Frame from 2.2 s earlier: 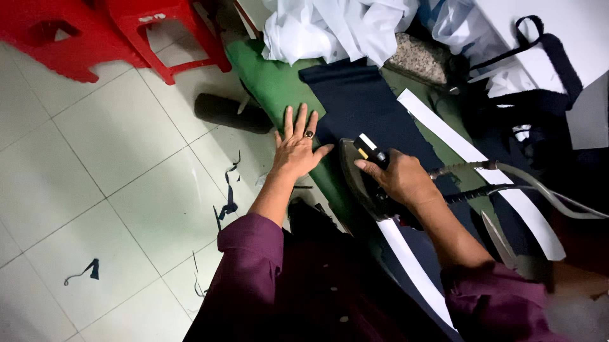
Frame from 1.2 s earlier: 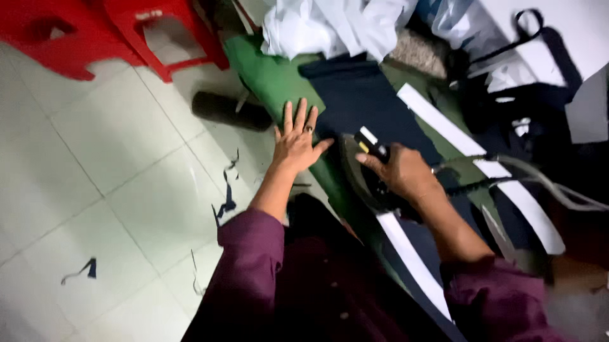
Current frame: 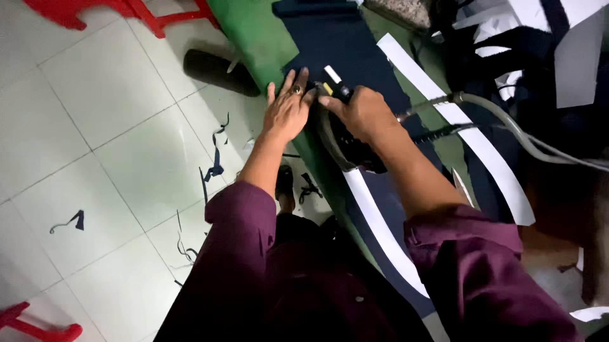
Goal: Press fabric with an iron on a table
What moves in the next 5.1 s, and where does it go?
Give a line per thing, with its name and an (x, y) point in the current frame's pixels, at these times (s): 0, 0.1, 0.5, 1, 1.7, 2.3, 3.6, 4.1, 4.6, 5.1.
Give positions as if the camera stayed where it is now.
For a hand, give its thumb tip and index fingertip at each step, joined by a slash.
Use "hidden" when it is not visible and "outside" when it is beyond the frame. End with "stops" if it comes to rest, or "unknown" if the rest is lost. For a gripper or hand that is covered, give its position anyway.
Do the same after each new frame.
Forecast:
black steam iron with hose: (343, 127) (349, 141) (370, 199) (346, 142) (342, 127) stops
left hand: (313, 92)/(309, 76) (313, 94)/(305, 73) (318, 103)/(309, 77) (308, 95)/(303, 69) (303, 95)/(294, 71) stops
right hand: (324, 98)/(349, 109) (331, 116)/(356, 130) (354, 176)/(379, 186) (325, 112)/(354, 124) (319, 98)/(351, 112) (320, 98)/(350, 111) (318, 93)/(349, 107) stops

